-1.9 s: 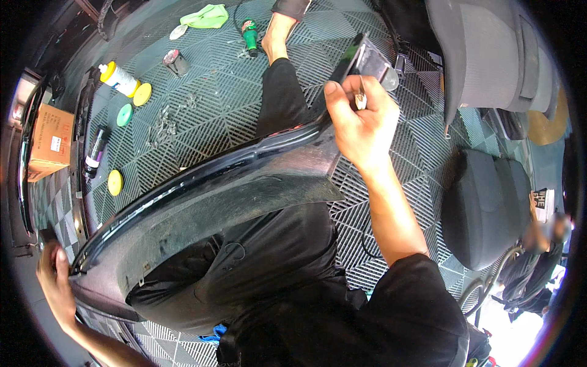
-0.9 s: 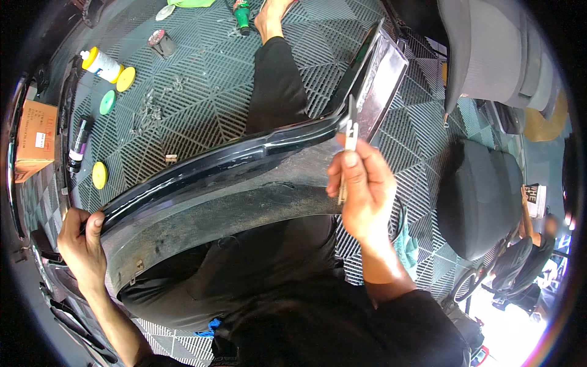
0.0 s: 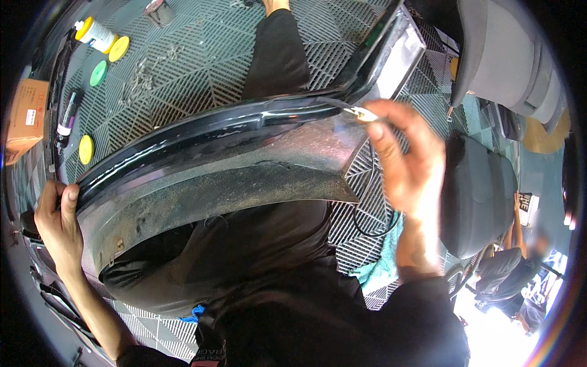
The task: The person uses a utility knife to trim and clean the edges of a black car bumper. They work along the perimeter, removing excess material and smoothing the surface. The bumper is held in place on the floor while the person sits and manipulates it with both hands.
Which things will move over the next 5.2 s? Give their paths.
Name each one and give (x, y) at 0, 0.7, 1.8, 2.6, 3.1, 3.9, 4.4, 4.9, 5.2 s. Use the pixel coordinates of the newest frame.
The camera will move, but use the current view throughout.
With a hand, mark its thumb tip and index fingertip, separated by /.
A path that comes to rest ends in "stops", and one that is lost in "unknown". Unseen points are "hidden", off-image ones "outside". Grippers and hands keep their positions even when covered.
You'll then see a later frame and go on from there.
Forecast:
white utility knife: (365, 115) (284, 53) (290, 55) (284, 55) (283, 51) (293, 41) (372, 124) (336, 130) (334, 127)
right hand: (369, 127)/(373, 109) (282, 82)/(305, 56) (293, 83)/(314, 65) (301, 68)/(306, 56) (295, 64)/(308, 49) (318, 50)/(325, 26) (365, 139)/(364, 109) (335, 139)/(322, 126) (330, 138)/(314, 129)

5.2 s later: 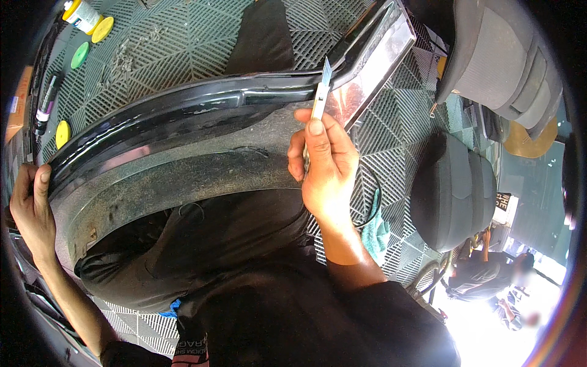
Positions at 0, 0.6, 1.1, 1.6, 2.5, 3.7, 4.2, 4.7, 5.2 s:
black car bumper piece: (205, 134) (204, 135) (205, 136) (206, 137) (203, 140) (213, 142) stops
white utility knife: (317, 112) (291, 112) (270, 113) (253, 117) (240, 126) (404, 25) (393, 32) (401, 20) (395, 32)
left hand: (44, 167)/(37, 183) (45, 164)/(38, 180) (45, 162)/(40, 180) (46, 162)/(40, 179) (50, 157)/(40, 180) (57, 152)/(41, 174) (55, 157)/(43, 172) stops
right hand: (314, 122)/(296, 113) (288, 122)/(273, 115) (265, 125)/(250, 121) (257, 128)/(231, 127) (246, 135)/(217, 136) (403, 38)/(404, 15) (397, 48)/(396, 27) (403, 34)/(403, 13) (398, 48)/(397, 23)

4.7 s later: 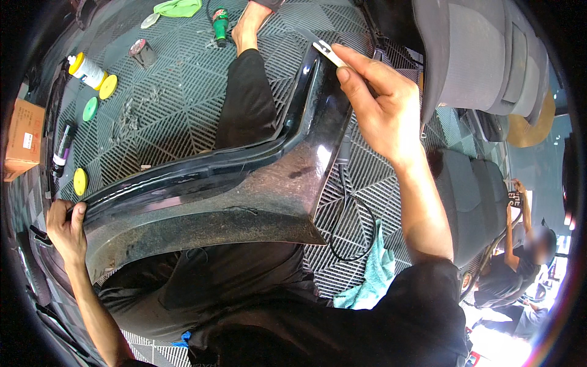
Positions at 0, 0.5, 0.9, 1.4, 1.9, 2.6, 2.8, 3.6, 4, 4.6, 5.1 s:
white utility knife: (338, 61) (335, 74) (322, 89) (322, 96) (320, 94) (328, 79) (334, 73) (330, 68) (320, 97) (301, 139) (303, 136)
right hand: (343, 73)/(338, 52) (340, 88)/(335, 65) (331, 99)/(325, 77) (328, 110)/(322, 89) (326, 106)/(320, 83) (336, 89)/(332, 66) (338, 87)/(334, 63) (336, 80)/(331, 58) (327, 109)/(321, 88) (309, 150)/(303, 128) (305, 150)/(306, 128)

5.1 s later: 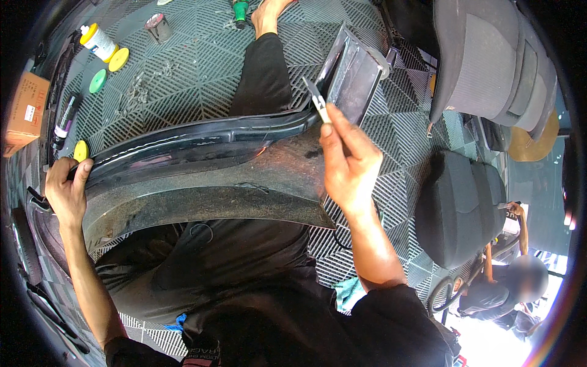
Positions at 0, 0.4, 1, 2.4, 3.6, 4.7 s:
white utility knife: (325, 117) (315, 130) (310, 132) (309, 130) (318, 117) (316, 130)
right hand: (325, 130)/(328, 109) (317, 142)/(320, 120) (305, 149)/(312, 130) (307, 140)/(315, 120) (317, 132)/(324, 109) (318, 140)/(322, 118)

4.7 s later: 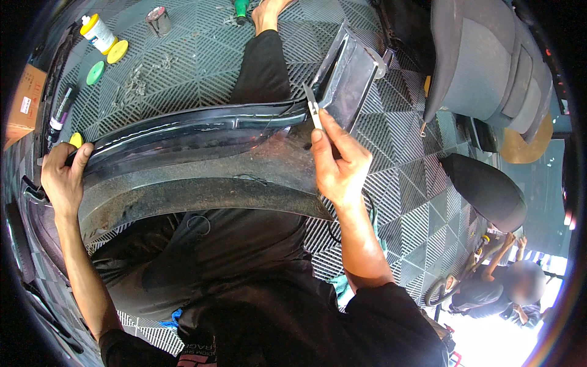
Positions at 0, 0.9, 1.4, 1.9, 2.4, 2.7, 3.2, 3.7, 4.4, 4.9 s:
black car bumper piece: (213, 156) (212, 160) (213, 156) (213, 157) (214, 158) (217, 157) (225, 166) (233, 184) stops
white utility knife: (317, 123) (307, 133) (288, 134) (287, 133) (311, 123) (329, 116) (385, 76) (415, 92) (339, 157) (411, 80)
left hand: (88, 145)/(70, 155) (87, 147)/(71, 157) (88, 145)/(71, 155) (87, 146)/(70, 157) (87, 145)/(69, 156) (87, 145)/(71, 155) (79, 167)/(61, 179) (71, 214)/(59, 214) (78, 211)/(57, 216) (74, 208)/(59, 211)
right hand: (318, 132)/(324, 112) (306, 144)/(312, 124) (292, 144)/(299, 125) (287, 146)/(293, 125) (315, 133)/(318, 111) (326, 129)/(332, 107) (391, 101)/(391, 72) (397, 96)/(405, 44) (346, 161)/(328, 121) (398, 87)/(402, 44)

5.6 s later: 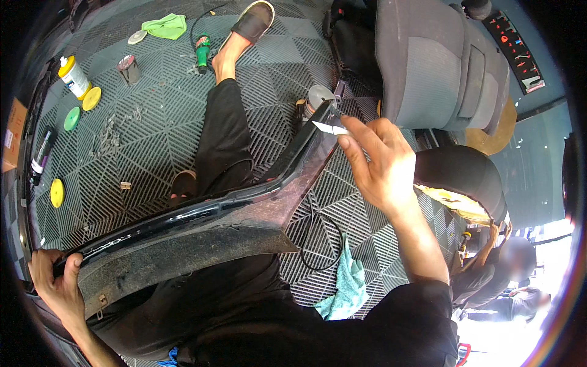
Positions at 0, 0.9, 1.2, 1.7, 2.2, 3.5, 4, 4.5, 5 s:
white utility knife: (343, 132) (350, 109) (364, 103) (349, 114) (376, 95) (350, 91) (343, 86) (338, 88) (355, 84)
right hand: (341, 142)/(349, 120) (354, 116)/(359, 105) (364, 114)/(369, 101) (351, 126)/(360, 113) (374, 105)/(381, 96) (336, 115)/(325, 105) (334, 111)/(326, 98) (331, 112)/(324, 103) (332, 98)/(331, 93)

